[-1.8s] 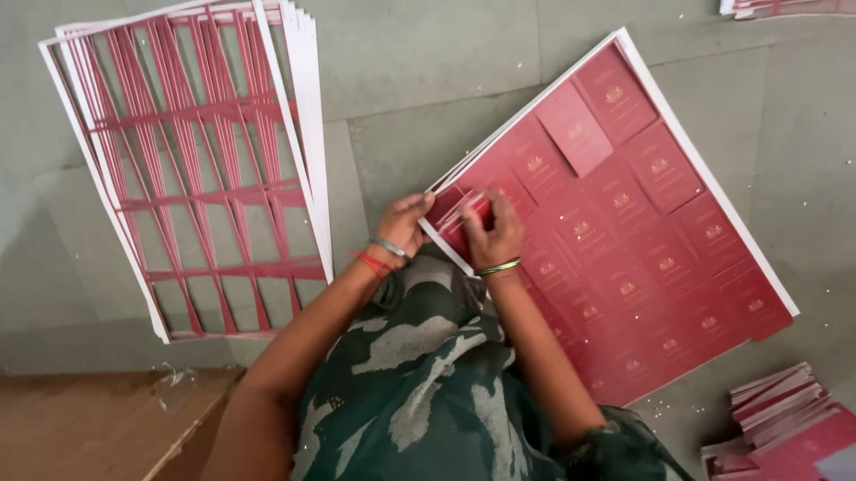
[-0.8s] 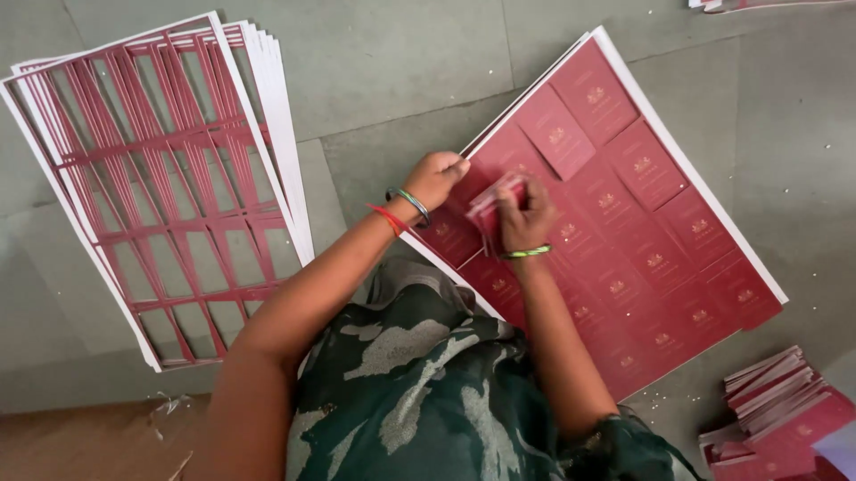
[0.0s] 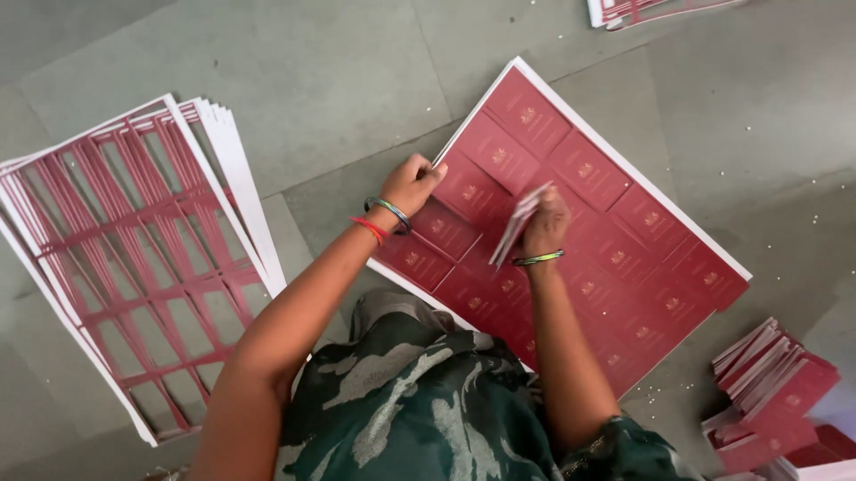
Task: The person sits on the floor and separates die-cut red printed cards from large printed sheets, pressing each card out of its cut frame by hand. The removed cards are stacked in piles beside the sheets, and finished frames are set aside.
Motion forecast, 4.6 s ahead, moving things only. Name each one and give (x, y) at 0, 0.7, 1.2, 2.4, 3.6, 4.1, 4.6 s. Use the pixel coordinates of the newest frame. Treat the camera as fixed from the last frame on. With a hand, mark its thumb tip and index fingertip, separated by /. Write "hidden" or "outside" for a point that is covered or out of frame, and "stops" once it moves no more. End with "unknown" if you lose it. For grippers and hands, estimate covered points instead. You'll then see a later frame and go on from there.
bunch of red die-cut printed sheets: (555, 240) (561, 247) (578, 229) (576, 234) (569, 234) (565, 228) (562, 230)
small stack of red cards: (519, 224) (478, 198) (518, 131) (519, 144) (560, 186) (542, 180) (550, 163)
left hand: (446, 169)/(432, 171) (444, 156)/(451, 158) (487, 107)/(486, 119) (509, 124)/(488, 152) (493, 115)/(474, 129) (495, 97)/(500, 95) (514, 81)/(509, 87)
right hand: (550, 191)/(530, 198) (481, 192)/(504, 190) (514, 125)/(545, 115) (499, 148)/(541, 119) (607, 149)/(591, 147) (573, 130)/(550, 128) (562, 106)/(570, 84)

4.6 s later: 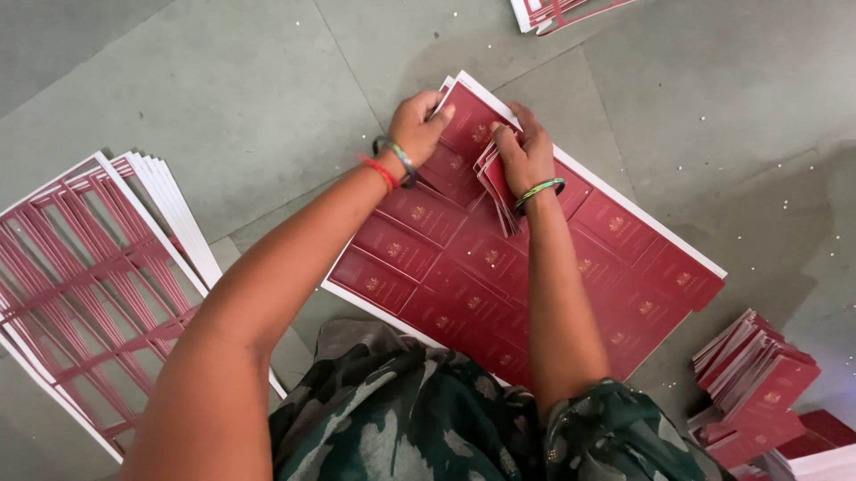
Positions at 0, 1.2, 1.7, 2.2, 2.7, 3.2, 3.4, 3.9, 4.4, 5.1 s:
bunch of red die-cut printed sheets: (519, 243) (520, 243) (515, 237) (517, 234) (520, 232) (527, 237) (519, 237) (514, 267) stops
small stack of red cards: (498, 180) (522, 163) (482, 191) (477, 194) (491, 194) (513, 191) (520, 184) (486, 232) (443, 290) (447, 318)
left hand: (454, 107)/(452, 113) (452, 118)/(456, 122) (443, 127)/(445, 110) (431, 165)/(451, 125) (430, 164)/(453, 133) (426, 160)/(449, 146) (430, 152)/(443, 143) (465, 209)/(458, 166) (458, 304)/(465, 250) (458, 291)/(486, 277)
right hand: (500, 126)/(506, 105) (556, 127)/(554, 136) (502, 152)/(494, 148) (477, 169)/(471, 149) (434, 178)/(452, 144) (438, 189)/(454, 183) (463, 188)/(476, 196) (455, 222)/(464, 218) (467, 249)/(452, 254) (422, 324)/(469, 254)

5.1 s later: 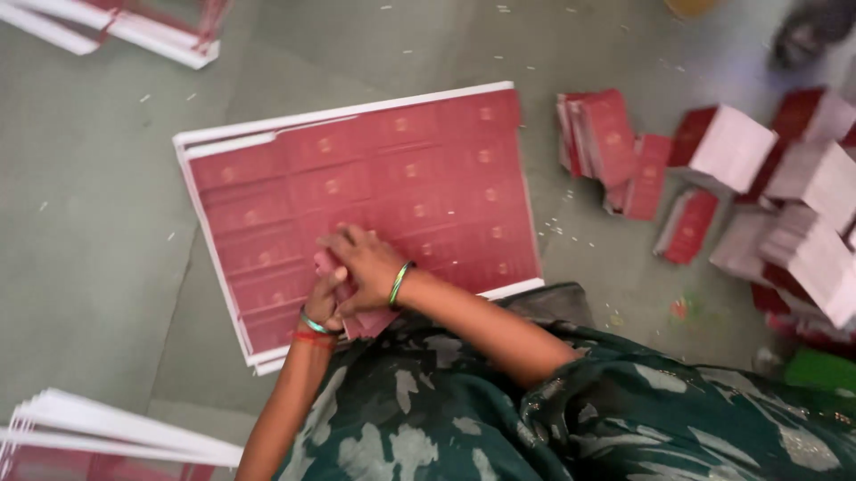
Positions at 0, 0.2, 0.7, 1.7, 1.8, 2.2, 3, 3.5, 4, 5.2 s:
bunch of red die-cut printed sheets: (368, 214) (368, 214) (368, 214) (368, 214) (368, 214) (368, 214) (368, 214) (368, 214) (401, 240) (393, 247)
small stack of red cards: (353, 294) (360, 266) (468, 232) hidden hidden hidden hidden hidden hidden hidden
left hand: (337, 269)/(359, 233) (364, 257)/(381, 230) (478, 237)/(476, 200) (308, 225)/(291, 207) (310, 222)/(292, 202) (315, 207)/(304, 197) (314, 208)/(312, 216) (307, 191)/(299, 177) (315, 171)/(312, 184) (316, 151)/(330, 173)
right hand: (338, 318)/(319, 232) (355, 307)/(367, 202) (465, 283)/(473, 197) unknown

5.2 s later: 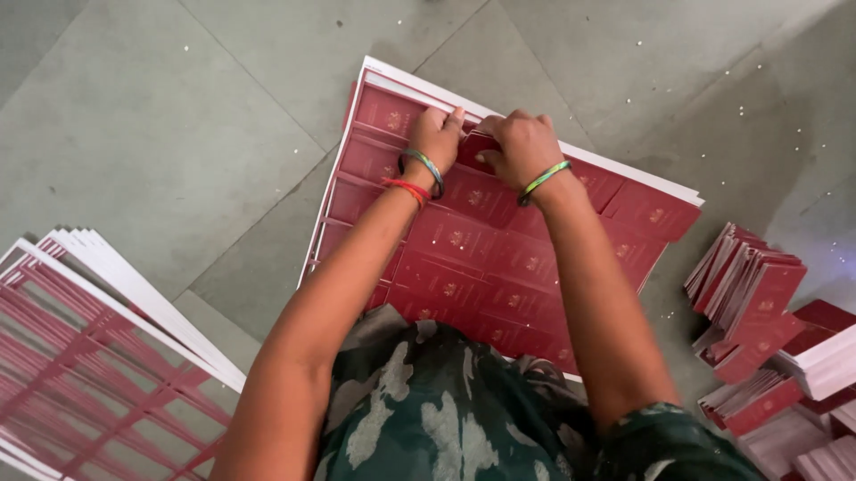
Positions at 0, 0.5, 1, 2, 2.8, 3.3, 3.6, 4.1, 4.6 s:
bunch of red die-cut printed sheets: (488, 227) (485, 218) (486, 228) (486, 216) (488, 190) (475, 193) (476, 194) (479, 195) (479, 185)
small stack of red cards: (479, 150) (477, 175) (483, 175) (465, 185) (463, 224) (465, 221) (465, 229) (438, 221) (444, 223)
left hand: (462, 105)/(460, 131) (463, 108)/(470, 121) (460, 195)/(449, 138) (429, 152)/(425, 174) (440, 167)/(427, 173) (403, 213)/(390, 197) (423, 190)/(414, 212) (421, 189)/(424, 213) (416, 192)/(425, 207)
right hand: (483, 158)/(483, 131) (491, 172)/(481, 151) (477, 172)/(470, 149) (461, 196)/(456, 177) (462, 204)/(450, 189) (463, 197)/(454, 184) (467, 219)/(450, 187) (449, 232)/(434, 194) (464, 223)/(459, 208)

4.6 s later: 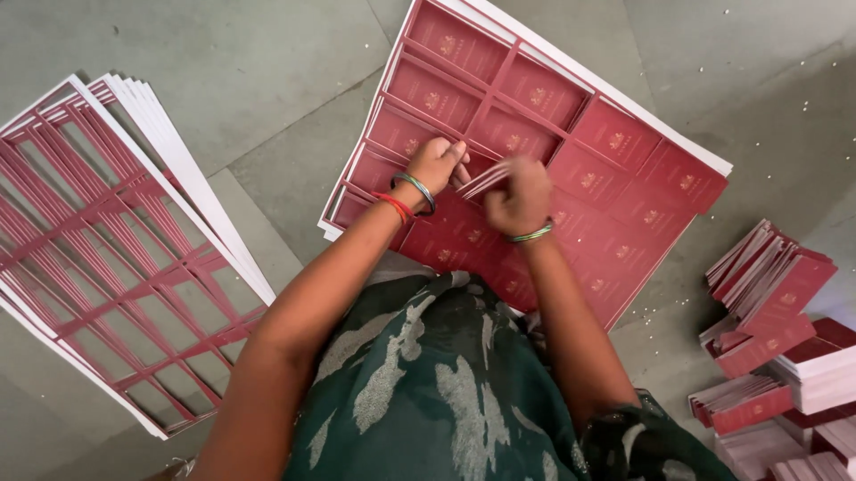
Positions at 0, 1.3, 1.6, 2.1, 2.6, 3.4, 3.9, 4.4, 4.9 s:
bunch of red die-cut printed sheets: (519, 158) (532, 174) (539, 176) (537, 175) (541, 170) (539, 173) (531, 162) (534, 141) (533, 143)
small stack of red cards: (488, 179) (467, 219) (465, 218) (517, 193) (466, 241) (449, 229) (518, 224) (483, 229) (493, 230)
left hand: (461, 143)/(465, 162) (438, 185)/(433, 205) (437, 183)/(439, 200) (435, 182)/(440, 199) (443, 160)/(448, 160) (422, 190)/(421, 213) (414, 182)/(419, 205) (417, 149)/(420, 166) (444, 246)/(434, 239)
right hand: (508, 184)/(510, 166) (475, 232)/(473, 181) (473, 236)/(474, 189) (520, 202)/(526, 180) (468, 237)/(464, 209) (454, 238)/(456, 201) (548, 203)/(529, 196) (468, 194)/(481, 179) (478, 187)/(484, 204)

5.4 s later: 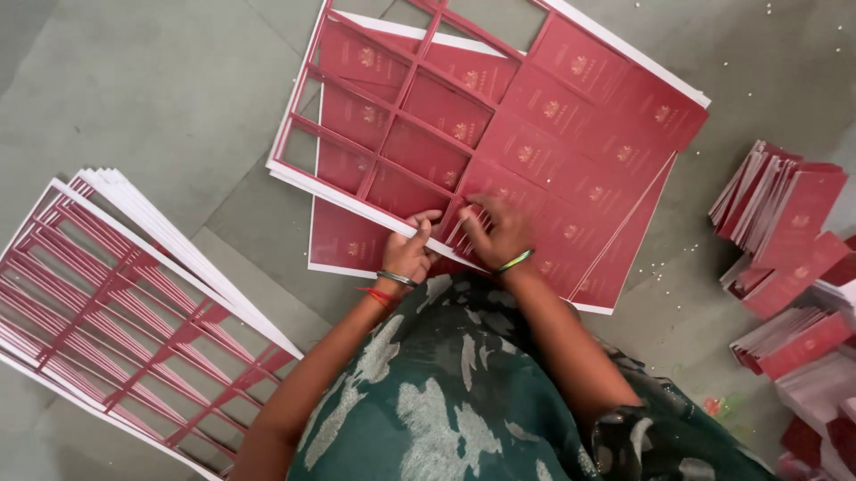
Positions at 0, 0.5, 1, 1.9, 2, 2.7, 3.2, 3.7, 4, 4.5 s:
bunch of red die-cut printed sheets: (491, 123) (493, 124) (480, 122) (490, 118) (493, 117) (490, 126) (490, 128) (499, 138) (491, 142) (463, 151)
small stack of red cards: (471, 232) (471, 232) (516, 226) (488, 267) (487, 268) (517, 200) (564, 215) (532, 246) (518, 250) (536, 193)
left hand: (425, 222)/(436, 215) (421, 225)/(435, 213) (416, 221)/(427, 214) (475, 164)/(469, 163) (480, 165)/(473, 170) (479, 162)/(485, 183) (482, 167)/(491, 184) (489, 204)/(474, 192) (503, 145)/(509, 151) (474, 147)/(479, 168)
right hand: (471, 206)/(476, 194) (448, 230)/(474, 203) (508, 197)/(512, 199) (453, 238)/(451, 241) (452, 239)/(453, 241) (491, 190)/(513, 174) (558, 189)/(554, 196) (531, 185)/(496, 192) (519, 189)/(499, 206) (493, 165)/(515, 137)

